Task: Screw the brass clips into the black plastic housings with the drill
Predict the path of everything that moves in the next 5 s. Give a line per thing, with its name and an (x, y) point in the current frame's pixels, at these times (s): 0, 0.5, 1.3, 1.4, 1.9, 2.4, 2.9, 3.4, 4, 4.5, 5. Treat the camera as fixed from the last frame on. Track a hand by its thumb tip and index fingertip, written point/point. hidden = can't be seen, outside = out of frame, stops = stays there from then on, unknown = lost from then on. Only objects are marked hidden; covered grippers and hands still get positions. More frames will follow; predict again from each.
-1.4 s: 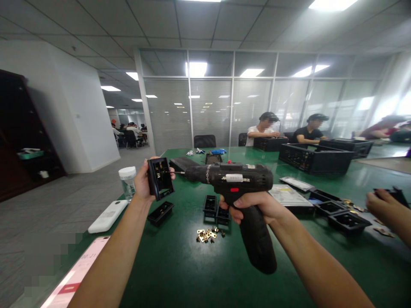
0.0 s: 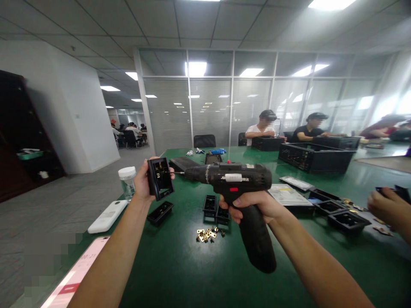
black cordless drill: (240, 187) (240, 186) (239, 186) (239, 187) (240, 186) (238, 183) (241, 182) stops
right hand: (237, 206)/(223, 203) (236, 205)/(222, 203) (235, 206)/(222, 204) (235, 205)/(222, 204) (236, 205)/(225, 204) (236, 201)/(222, 203) (240, 199)/(225, 200) (240, 199)/(225, 200) (244, 197)/(228, 199) (243, 195)/(227, 198) (244, 199)/(228, 200)

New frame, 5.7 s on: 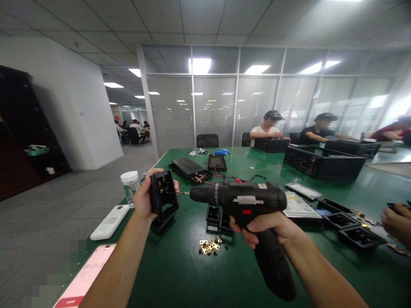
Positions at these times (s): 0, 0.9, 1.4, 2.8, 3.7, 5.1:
black cordless drill: (251, 208) (246, 205) (251, 203) (283, 168) (259, 205) (249, 208)
black plastic housing with brass clips: (164, 193) (169, 189) (167, 186) stops
left hand: (153, 177)/(165, 174) (157, 171)/(174, 175) (153, 172)/(172, 174) (155, 171)/(171, 169) stops
right hand: (250, 230)/(234, 228) (246, 226)/(227, 220) (252, 224)/(228, 213) (284, 179)/(266, 167) (255, 225)/(233, 211) (246, 225)/(226, 217)

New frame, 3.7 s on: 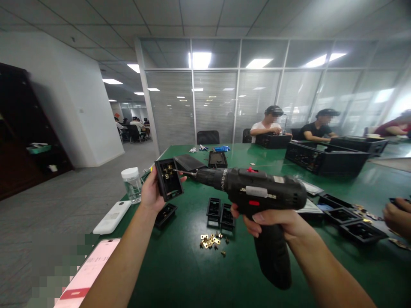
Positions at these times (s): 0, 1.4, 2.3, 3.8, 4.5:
black cordless drill: (260, 199) (250, 202) (250, 195) stops
left hand: (156, 165)/(173, 166) (157, 164)/(173, 166) (157, 168)/(164, 163) stops
right hand: (257, 219)/(234, 205) (247, 219)/(227, 211) (249, 209)/(230, 210) (248, 214)/(232, 208) (249, 217)/(232, 213)

